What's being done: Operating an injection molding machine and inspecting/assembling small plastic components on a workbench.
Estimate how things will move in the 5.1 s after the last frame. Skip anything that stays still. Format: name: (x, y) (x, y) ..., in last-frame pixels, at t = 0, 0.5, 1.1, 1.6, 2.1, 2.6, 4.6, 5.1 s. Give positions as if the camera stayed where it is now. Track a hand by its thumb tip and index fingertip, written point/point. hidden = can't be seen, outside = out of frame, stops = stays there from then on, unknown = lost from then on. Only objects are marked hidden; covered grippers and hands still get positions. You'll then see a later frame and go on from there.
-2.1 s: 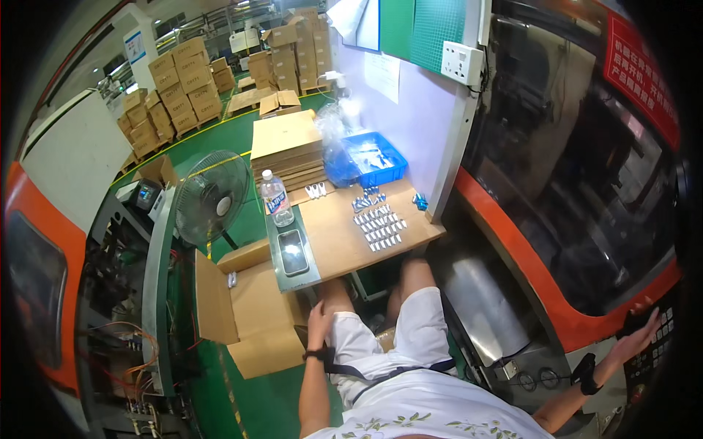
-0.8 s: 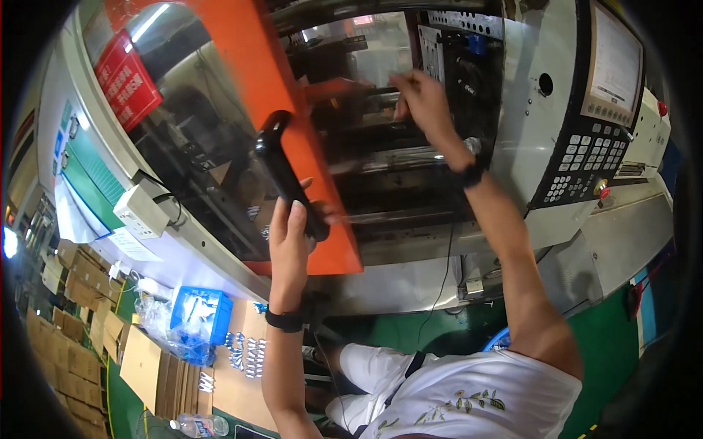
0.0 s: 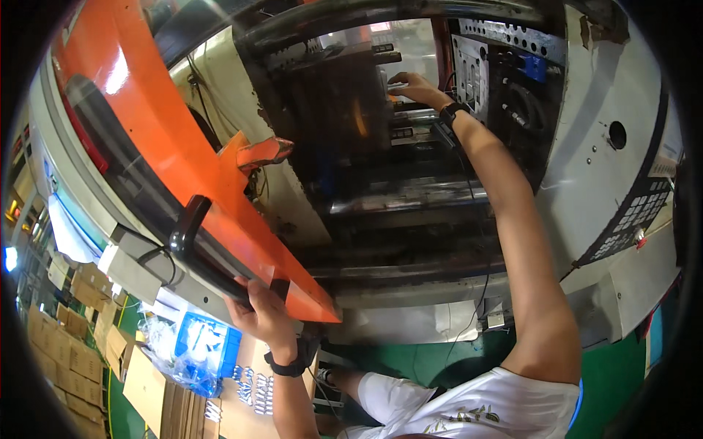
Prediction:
orange sliding safety door with window: (154, 187) (153, 189) (212, 216) (258, 287) stops
white molded handle piece: hidden hidden (429, 83) (329, 432) outside outside outside outside
white molded handle piece: hidden hidden hidden (299, 423) outside hidden outside outside
small white plastic runner: hidden hidden hidden (318, 431) outside outside (385, 349) hidden
left hand: (251, 278)/(247, 277) (245, 289)/(242, 278) (279, 272)/(268, 270) outside outside outside outside outside
right hand: (389, 90)/(392, 80) (389, 90)/(394, 85) (433, 89)/(427, 86) outside/(325, 430) outside outside (391, 348)/(390, 345) (563, 368)/(570, 367)

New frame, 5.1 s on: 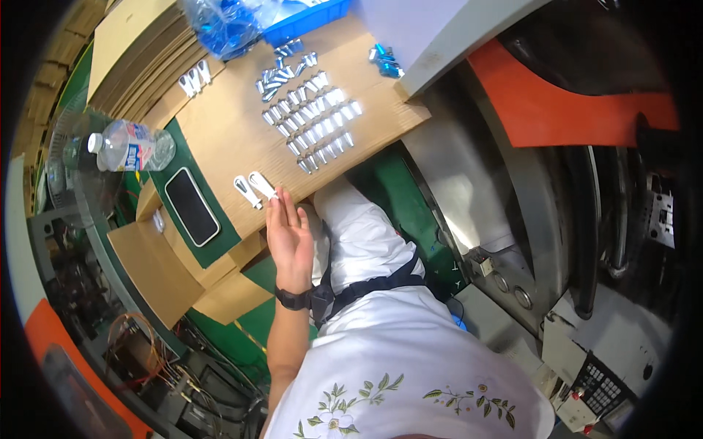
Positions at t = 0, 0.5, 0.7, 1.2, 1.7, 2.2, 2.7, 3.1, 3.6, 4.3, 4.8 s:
silver metal insert: (348, 139) (348, 139) (348, 139) (347, 135) (355, 151) (367, 173) (367, 206) (371, 204) (519, 181) hidden hidden
silver metal insert: (339, 145) (339, 145) (339, 145) (341, 143) (350, 164) (363, 194) (336, 224) (355, 224) (400, 187) hidden (675, 164)
left hand: (270, 203)/(272, 191) (265, 212)/(271, 197) (269, 217)/(270, 194) (263, 220)/(269, 200) (293, 216)/(288, 193) (362, 207)/(350, 189) (312, 224)/(336, 207) (340, 224)/(350, 207) (402, 187)/(406, 169) unknown
right hand: (453, 353)/(454, 358) (436, 198)/(435, 192) (362, 158)/(357, 148) (354, 149)/(352, 145) (355, 160)/(351, 156) (386, 181)/(377, 179) (391, 203)/(378, 203) (391, 217)/(387, 196) (531, 202)/(533, 188) unknown

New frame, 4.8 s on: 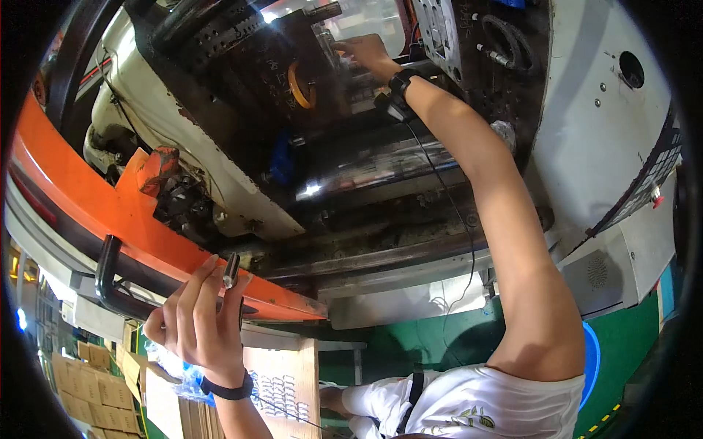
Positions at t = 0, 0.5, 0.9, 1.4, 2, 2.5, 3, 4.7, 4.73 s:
orange sliding safety door with window: (104, 236) (104, 236) (104, 236) (104, 236) (104, 236) (104, 236) (104, 236) (91, 213) (98, 215)
silver metal insert: (231, 270) (234, 270) (235, 271) (227, 262) (258, 260) (310, 55) hidden hidden hidden
left hand: (238, 275)/(215, 273) (242, 279)/(216, 274) (244, 279)/(218, 275) (232, 271)/(213, 271) (262, 274)/(236, 267) (218, 261)/(188, 250) (181, 265)/(171, 270) (165, 329)/(132, 290) (171, 333)/(137, 289)
right hand: (334, 46)/(338, 48) (335, 42)/(336, 43) (333, 46)/(333, 46) (348, 37)/(344, 43) (287, 252)/(264, 240) (320, 65)/(315, 66) (329, 38)/(332, 43) (364, 9)/(365, 12) outside/(375, 0)

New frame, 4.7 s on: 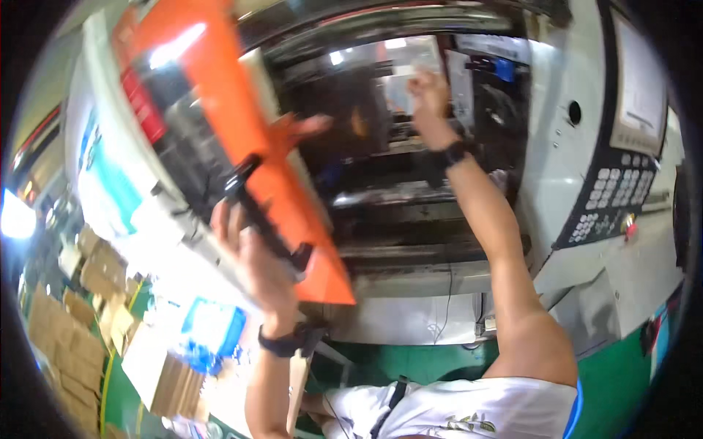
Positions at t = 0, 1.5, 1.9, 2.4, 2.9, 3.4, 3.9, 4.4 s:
orange sliding safety door with window: (203, 154) (353, 235) stops
white molded handle piece: hidden hidden (276, 413) (298, 427) (302, 429) (305, 428) (309, 434) (310, 434)
left hand: (247, 233)/(223, 207) (279, 438)/(273, 434) (275, 438)/(265, 433) (300, 433)/(290, 430) (301, 434)/(295, 429) (303, 432)/(296, 430) (293, 438)/(290, 433) (298, 437)/(292, 436)
right hand: (420, 70)/(418, 70) (276, 422)/(271, 422) (279, 414)/(268, 413) (301, 427)/(284, 423) (303, 428)/(285, 424) (307, 430)/(290, 425) (307, 431)/(303, 432) (302, 430)/(300, 436)

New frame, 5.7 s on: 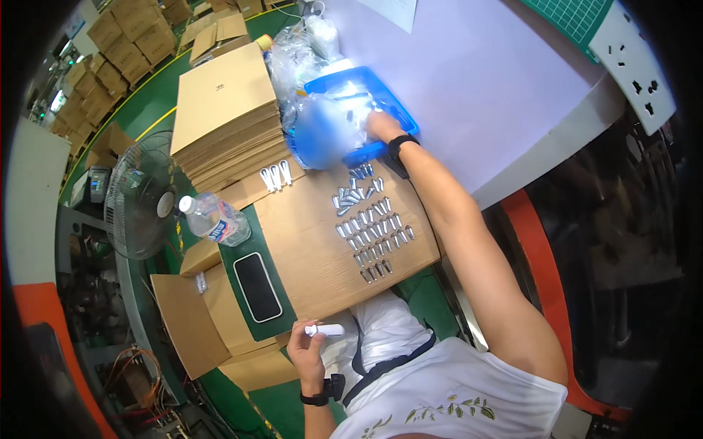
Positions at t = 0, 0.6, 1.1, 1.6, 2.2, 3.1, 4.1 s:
white molded handle piece: (325, 331) (338, 351) (363, 342) (362, 350) (358, 389) (363, 369) (358, 356)
white molded handle piece: (326, 328) (339, 347) (365, 339) (365, 348) (359, 387) (364, 367) (359, 353)
small clear plastic bag: hidden (367, 189) (372, 326) (368, 336) (369, 342) (368, 355) (361, 351)
left hand: (323, 334)/(314, 323) (335, 336)/(328, 323) (370, 329)/(368, 314) (361, 333)/(364, 320) (372, 376)/(362, 367) (368, 365)/(354, 360) (354, 345)/(347, 336)
right hand: (367, 127)/(371, 123) (372, 178)/(374, 178) (379, 315)/(379, 303) (390, 333)/(387, 326) (380, 321)/(383, 325) (373, 332)/(375, 340) (367, 348)/(368, 344)

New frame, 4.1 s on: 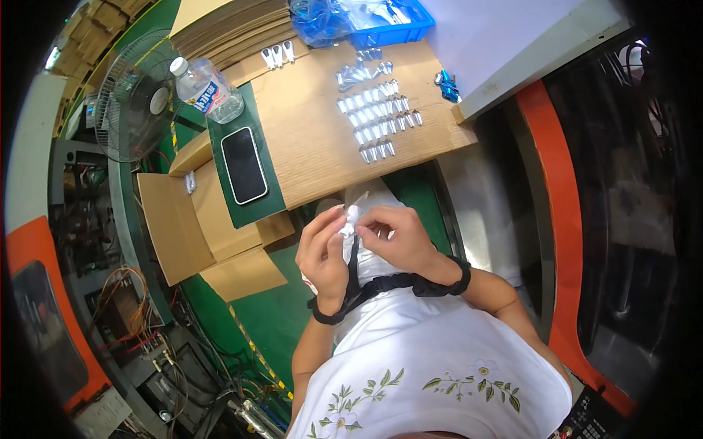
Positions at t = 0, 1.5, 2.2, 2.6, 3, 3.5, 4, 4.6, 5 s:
white molded handle piece: (348, 224) (199, 184) stops
white molded handle piece: (350, 221) (200, 182) stops
small clear plastic bag: (353, 215) (199, 182) stops
metal insert with blue film: hidden hidden hidden hidden hidden hidden (378, 170) (358, 212) (359, 214)
left hand: (345, 229)/(337, 214) (203, 196)/(204, 196) (202, 182)/(198, 200) (198, 193)/(206, 201) (216, 252)/(226, 252) (261, 254)/(269, 252) (347, 215)/(353, 212) (360, 222)/(366, 221) (357, 224)/(363, 217)
right hand: (360, 233)/(362, 228) (326, 169)/(327, 167) (326, 172)/(324, 169) (323, 174)/(323, 171) (426, 98)/(426, 91) (437, 82)/(437, 82) (379, 177)/(373, 167) (372, 219)/(359, 206) (374, 218)/(361, 204)

